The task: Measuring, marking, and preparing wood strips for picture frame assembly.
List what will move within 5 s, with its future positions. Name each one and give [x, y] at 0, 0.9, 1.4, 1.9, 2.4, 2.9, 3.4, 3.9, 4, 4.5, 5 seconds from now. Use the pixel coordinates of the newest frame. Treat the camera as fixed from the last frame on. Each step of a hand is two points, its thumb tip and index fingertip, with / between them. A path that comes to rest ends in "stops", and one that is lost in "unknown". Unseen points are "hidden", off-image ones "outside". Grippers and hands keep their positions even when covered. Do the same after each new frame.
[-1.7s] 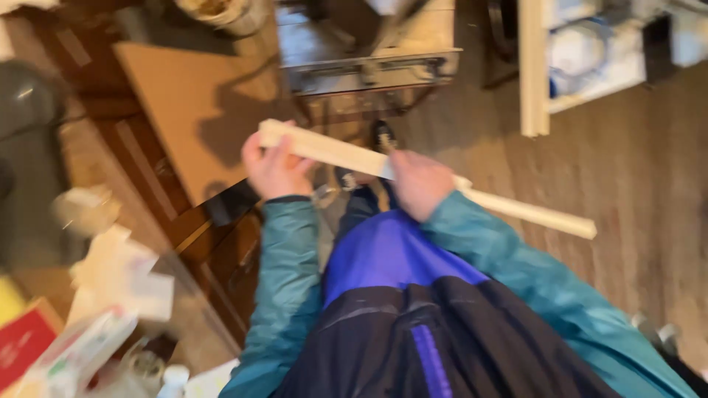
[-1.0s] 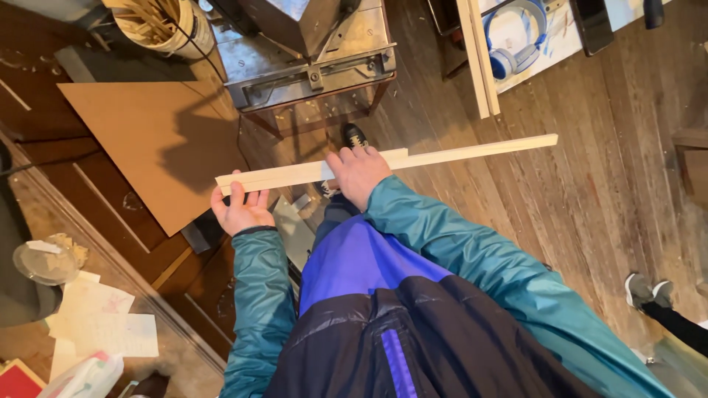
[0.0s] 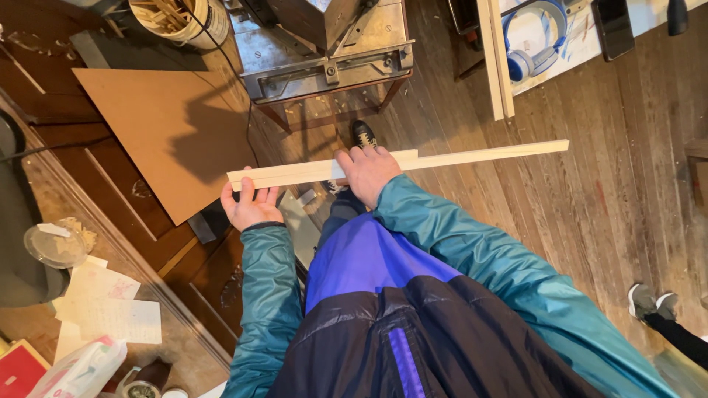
pair of pale wood strips: [374, 165] [374, 165] [374, 166] [375, 167] [376, 170] [377, 170] [367, 160] [361, 161] stops
left hand: [244, 180]/[232, 178] [244, 182]/[233, 181] [245, 182]/[233, 181] [244, 182]/[232, 180] [245, 181]/[233, 179] [246, 179]/[234, 176] [233, 187]/[218, 184] [224, 189]/[211, 184] stops
right hand: [357, 187]/[342, 157] [340, 178]/[342, 160] [340, 177]/[342, 160] [339, 179]/[343, 160] [354, 181]/[346, 163] [354, 180]/[347, 164] [353, 172]/[340, 154] [349, 171]/[336, 153] stops

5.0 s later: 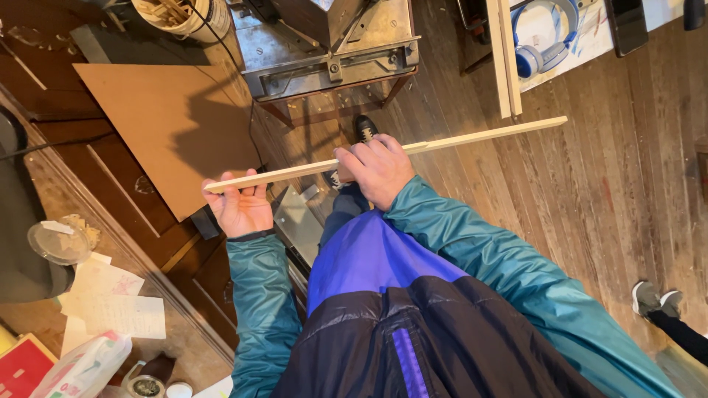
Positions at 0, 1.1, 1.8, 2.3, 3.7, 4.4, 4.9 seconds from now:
pair of pale wood strips: [365, 158] [416, 144] [328, 125] [284, 70] [249, 62] [272, 59] [271, 40]
left hand: [228, 188]/[212, 182] [307, 197]/[289, 156] [222, 164]/[229, 151] [170, 100]/[178, 91] [128, 112]/[118, 95] [120, 101]/[116, 89] [177, 50]/[176, 35]
right hand: [352, 168]/[338, 151] [361, 171]/[344, 152] [437, 100]/[433, 93] [413, 40]/[409, 35] [233, 71]/[226, 54] [247, 79]/[246, 60] [252, 82]/[247, 33]

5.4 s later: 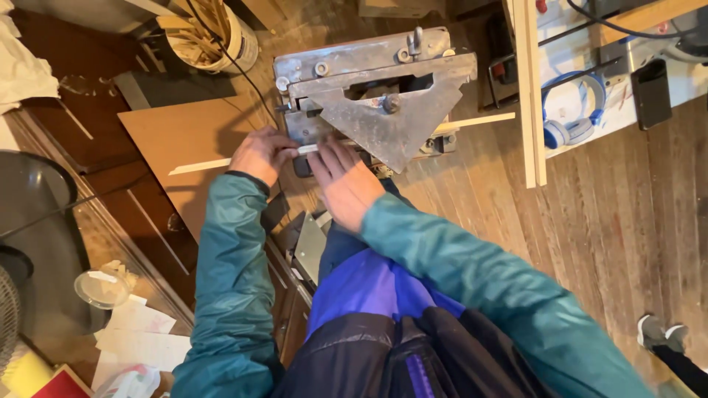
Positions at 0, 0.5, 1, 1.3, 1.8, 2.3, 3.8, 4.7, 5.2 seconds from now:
left hand: [294, 150]/[293, 143] [299, 153]/[302, 145] [299, 152]/[302, 144] [299, 155]/[302, 146] [300, 155]/[302, 147] [295, 154]/[299, 145] [293, 155]/[299, 147] [296, 157]/[307, 148] [295, 156]/[305, 146]
right hand: [327, 187]/[317, 149] [431, 159]/[439, 132] [437, 132]/[436, 118] [442, 118]/[437, 109] [429, 122]/[428, 107] [426, 122]/[428, 104] [428, 120]/[426, 114] [425, 120]/[424, 105] [420, 122]/[425, 102]

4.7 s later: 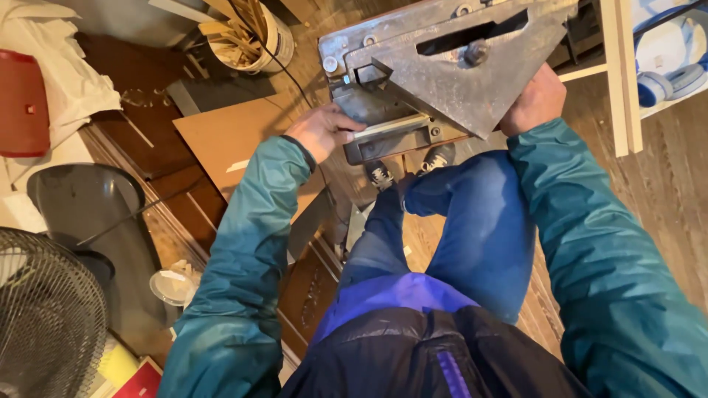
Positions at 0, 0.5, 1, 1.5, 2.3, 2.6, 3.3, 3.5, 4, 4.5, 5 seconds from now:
pair of pale wood strips: [403, 123] [403, 120] [402, 124] [400, 122] [399, 123] [400, 122] [399, 119] [396, 125] [397, 127] [397, 107] [310, 148]
left hand: [350, 138]/[360, 128] [349, 137]/[359, 126] [359, 139]/[358, 130] [359, 136]/[357, 127] [358, 135]/[357, 126] [359, 134]/[357, 126] [359, 137]/[357, 128] [357, 137]/[356, 127] [357, 136]/[356, 127] [357, 131]/[356, 128] [337, 138]/[335, 131]
right hand: [499, 82]/[497, 64] [493, 84]/[500, 59] [501, 84]/[500, 81] [491, 86]/[489, 70] [498, 83]/[492, 76] [488, 83]/[487, 69] [493, 86]/[492, 72] [497, 86]/[492, 77] [495, 83]/[493, 84] [497, 75]/[504, 81] [483, 86]/[482, 74]

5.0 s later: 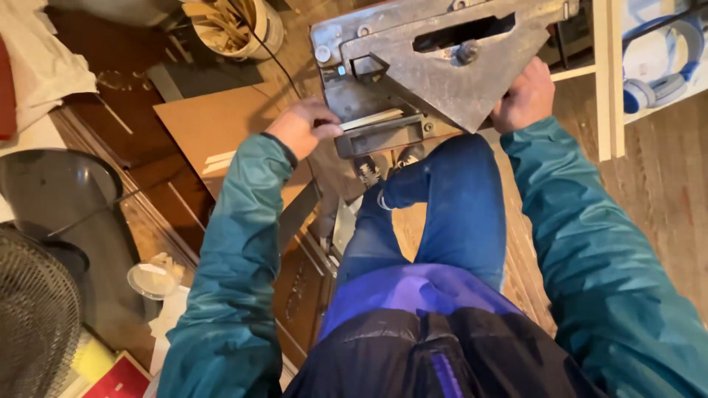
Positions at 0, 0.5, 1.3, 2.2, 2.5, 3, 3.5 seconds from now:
pair of pale wood strips: [308, 138] [300, 171] [365, 264] [362, 276] [375, 278] [431, 250] [474, 227]
single pale wood strip offcut: [542, 80] [541, 79] [542, 80] [547, 77] [558, 87] [556, 101] [514, 100]
left hand: [336, 129]/[334, 122] [306, 167]/[310, 163] [381, 264]/[387, 263] [376, 273]/[382, 272] [388, 270]/[394, 269] [434, 235]/[447, 225] [469, 210]/[483, 220]
right hand: [485, 80]/[484, 68] [479, 83]/[482, 69] [486, 81]/[484, 70] [494, 76]/[491, 66] [503, 86]/[502, 74] [508, 129]/[518, 97] [516, 111]/[517, 98]

